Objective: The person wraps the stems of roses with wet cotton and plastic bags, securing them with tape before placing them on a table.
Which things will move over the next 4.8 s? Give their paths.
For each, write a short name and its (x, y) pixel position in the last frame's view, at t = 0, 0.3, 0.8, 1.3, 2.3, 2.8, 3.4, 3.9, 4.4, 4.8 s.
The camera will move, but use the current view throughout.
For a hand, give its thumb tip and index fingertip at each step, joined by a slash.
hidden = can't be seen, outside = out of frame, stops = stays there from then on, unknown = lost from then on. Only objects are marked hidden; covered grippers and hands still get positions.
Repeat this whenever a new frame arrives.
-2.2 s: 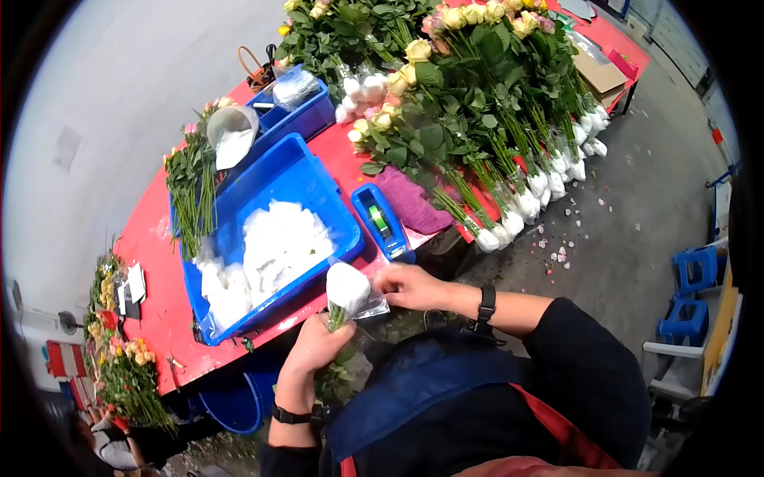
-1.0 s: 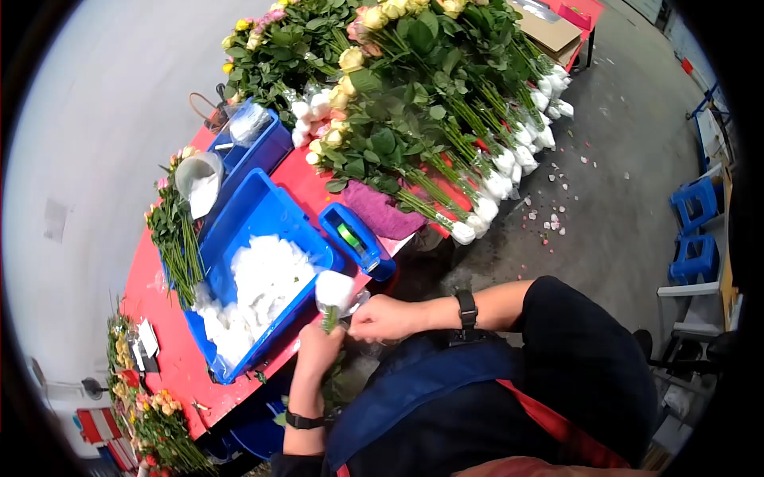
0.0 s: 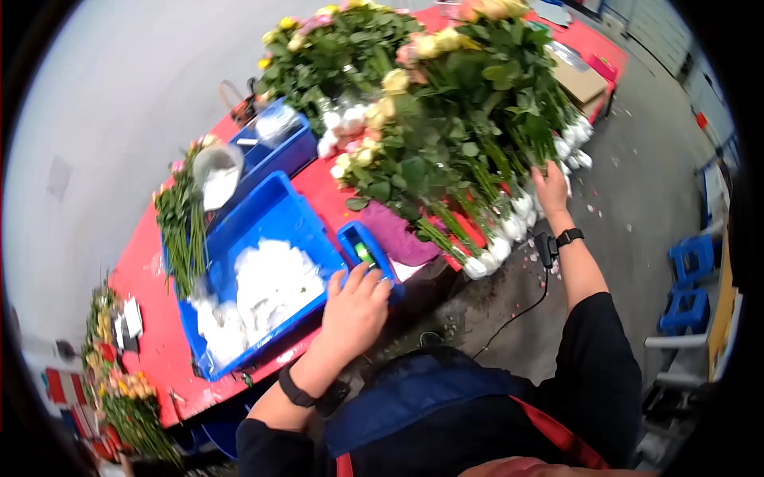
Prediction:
rose bunch with white-wrapped stem ends: (516, 89) (495, 108) (363, 173) hidden hidden hidden hidden hidden hidden hidden
bunch of cream and pink roses: (193, 215) (193, 215) (178, 210) (178, 204) (129, 359) (133, 405) (158, 437) (162, 439) (158, 428) (152, 421)
left hand: (381, 302)/(386, 284) (267, 336)/(258, 327) (187, 244)/(182, 247) (184, 231)/(185, 230) (155, 375)/(161, 370) (163, 410)/(163, 403) (187, 426)/(183, 424) (189, 429)/(186, 428) (190, 423)/(185, 420) (184, 416)/(175, 411)
right hand: (533, 168)/(543, 161) (523, 163)/(532, 155) (389, 243)/(386, 219) (272, 317)/(266, 302) (154, 362)/(157, 366) (182, 413)/(182, 403) (198, 434)/(193, 424) (192, 428)/(195, 426) (192, 426)/(195, 422) (188, 416)/(190, 411)

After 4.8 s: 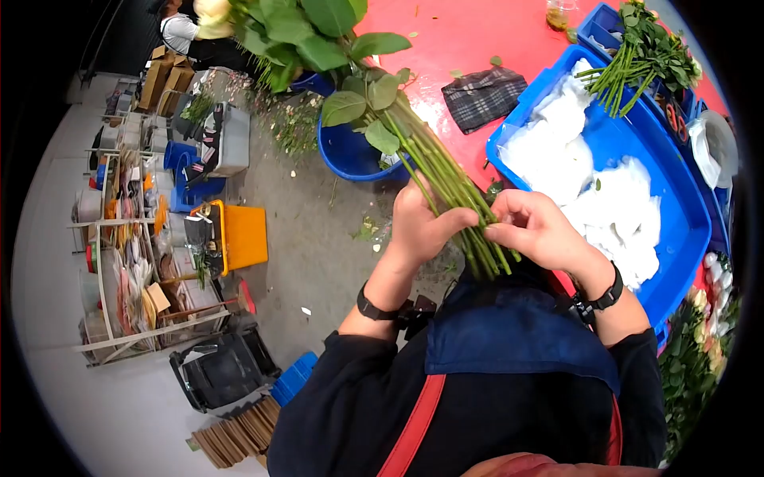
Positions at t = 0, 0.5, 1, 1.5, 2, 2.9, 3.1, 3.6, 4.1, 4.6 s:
bunch of cream and pink roses: (380, 105) (435, 118) (486, 123) (519, 104) (545, 95) (541, 91) (530, 104) (527, 123) (555, 130) (570, 132)
left hand: (467, 201)/(450, 159) (486, 186)/(485, 162) (514, 201)/(516, 188) (555, 182)/(551, 174) (567, 184)/(566, 159) (562, 142)/(559, 132) (559, 128)/(566, 133) (561, 164)/(558, 168) (574, 174)/(570, 155) (597, 173)/(590, 175)
right hand: (486, 230)/(497, 229) (527, 243)/(518, 233) (546, 260)/(554, 263) (555, 249)/(567, 247) (572, 235)/(574, 226) (564, 225)/(585, 182) (561, 238)/(578, 193) (571, 227)/(575, 227) (586, 229)/(575, 227) (589, 224)/(588, 220)

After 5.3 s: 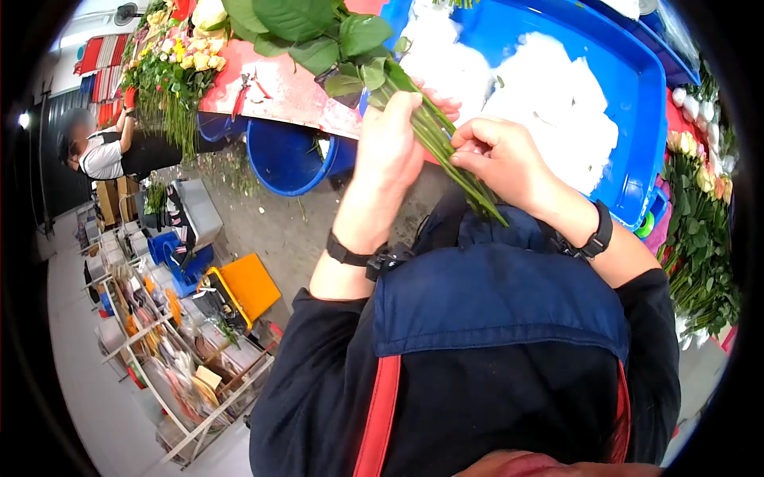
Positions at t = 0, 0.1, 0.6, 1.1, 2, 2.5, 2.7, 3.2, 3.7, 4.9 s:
bunch of cream and pink roses: (368, 72) (362, 70) (347, 76) (333, 99) (378, 184) (387, 201) (388, 199) (424, 178) (462, 169) (511, 199)
white wet cotton pad: hidden hidden hidden hidden hidden hidden hidden (579, 124) (596, 127) (573, 153)
left hand: (412, 88)/(422, 83) (406, 79)/(417, 86) (377, 61)/(400, 78) (394, 121)/(408, 110) (466, 171)/(455, 170) (473, 199)/(456, 180) (473, 195)/(462, 179) (486, 151)/(468, 152) (530, 145)/(519, 144) (571, 159)/(561, 146)
right hand: (457, 158)/(457, 147) (453, 158)/(455, 149) (447, 181)/(462, 168) (458, 179)/(475, 175) (518, 128)/(518, 90) (481, 177)/(486, 176) (474, 174)/(479, 172) (587, 116)/(592, 122) (617, 135)/(609, 128) (578, 171)/(577, 163)

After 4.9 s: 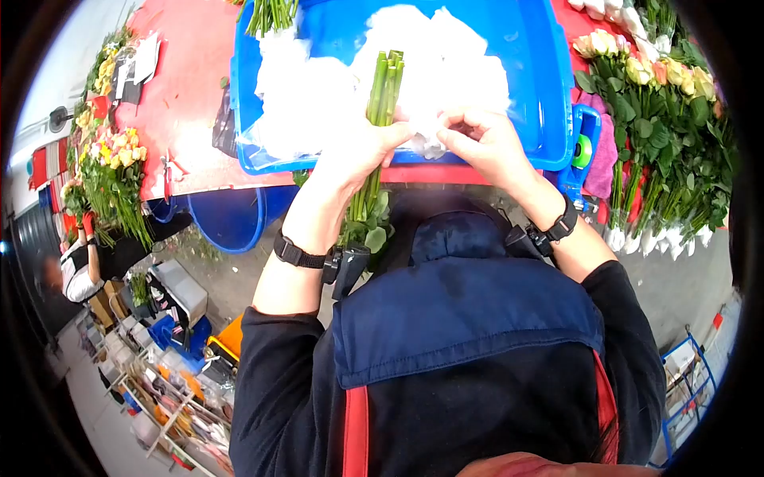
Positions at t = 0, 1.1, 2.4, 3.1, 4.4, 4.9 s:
bunch of cream and pink roses: (364, 203) (366, 217) (361, 233) (371, 222) (221, 241) (216, 248)
white wet cotton pad: (424, 119) (429, 124) (403, 112) (378, 92) (202, 147) (211, 159)
left hand: (418, 128)/(407, 118) (419, 132)/(410, 134) (406, 146)/(413, 159) (381, 104)/(403, 124) (203, 164)/(217, 162) (209, 178)/(225, 176)
right hand: (440, 136)/(438, 126) (453, 136)/(451, 122) (394, 142)/(387, 90) (381, 93)/(375, 112) (243, 151)/(263, 145) (265, 150)/(266, 148)

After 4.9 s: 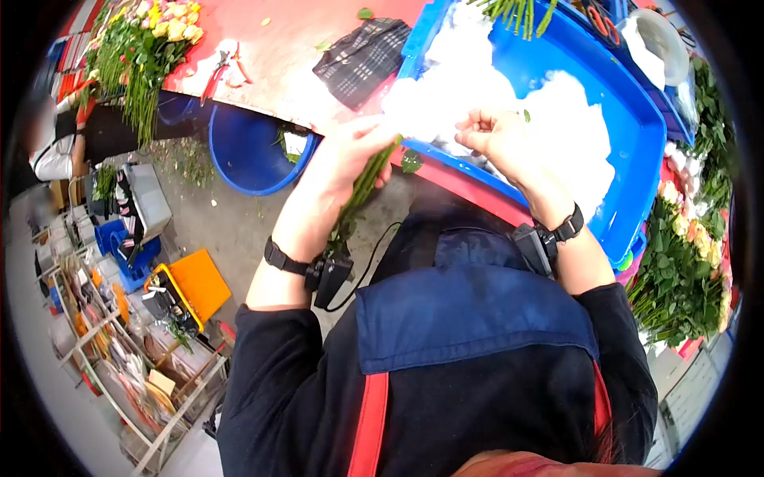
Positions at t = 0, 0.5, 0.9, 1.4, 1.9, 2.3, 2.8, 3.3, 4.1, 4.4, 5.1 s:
bunch of cream and pink roses: (346, 215) (350, 205) (387, 188) (414, 189) (507, 260) (549, 299) (537, 307) (568, 346) (539, 343) (527, 356) (464, 352)
white wet cotton pad: (408, 105) (470, 117) (474, 75) (504, 51) (608, 175) (620, 266) (597, 313) (611, 352) (597, 351) (592, 350) (564, 341)
small clear plastic bag: (451, 134) (497, 131) (473, 92) (493, 66) (596, 184) (614, 268) (593, 313) (608, 352) (592, 348) (585, 346) (558, 341)
strip of clear tape: hidden hidden hidden hidden hidden hidden (615, 307) (604, 328) hidden hidden (542, 334)
left hand: (398, 125)/(406, 134) (469, 142)/(462, 141) (456, 88)/(452, 86) (473, 97)/(477, 98) (575, 215)/(569, 198) (600, 291)/(591, 271) (575, 322)/(569, 309) (587, 358)/(583, 353) (565, 331)/(564, 322) (562, 361)/(555, 352) (528, 338)/(518, 325)
right hand: (457, 136)/(455, 132) (509, 120)/(502, 114) (453, 167)/(452, 164) (434, 149)/(426, 154) (589, 211)/(574, 214) (573, 301)/(577, 294) (613, 314)/(612, 310) (606, 326)/(614, 321) (605, 334)/(595, 337) (585, 332)/(584, 318) (560, 359)/(558, 345)

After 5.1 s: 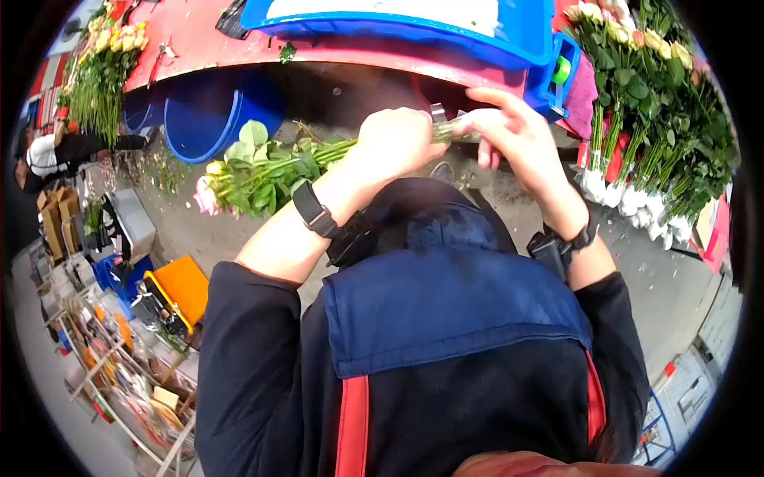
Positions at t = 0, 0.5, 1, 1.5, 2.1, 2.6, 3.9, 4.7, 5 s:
bunch of cream and pink roses: (322, 159) (287, 88) (369, 46) (493, 56) (731, 197) (726, 189) hidden hidden hidden
white wet cotton pad: (485, 122) (473, 186) (457, 249) hidden hidden hidden hidden hidden hidden
small clear plastic bag: (475, 124) (465, 181) (452, 237) hidden hidden hidden hidden hidden hidden
strip of clear tape: (439, 117) (434, 158) (427, 199) (510, 206) hidden hidden hidden hidden hidden
left hand: (439, 148)/(416, 136) (424, 168)/(422, 158) (388, 102)/(412, 95) (536, 133)/(539, 120) (589, 159)/(583, 139) (363, 179)/(365, 175) outside outside unknown
right hand: (475, 126)/(464, 112) (426, 186)/(420, 163) (429, 221)/(428, 206) (515, 204)/(530, 207) (686, 248)/(686, 244) (699, 214)/(698, 215) (687, 240)/(690, 247) (499, 32)/(507, 17) outside

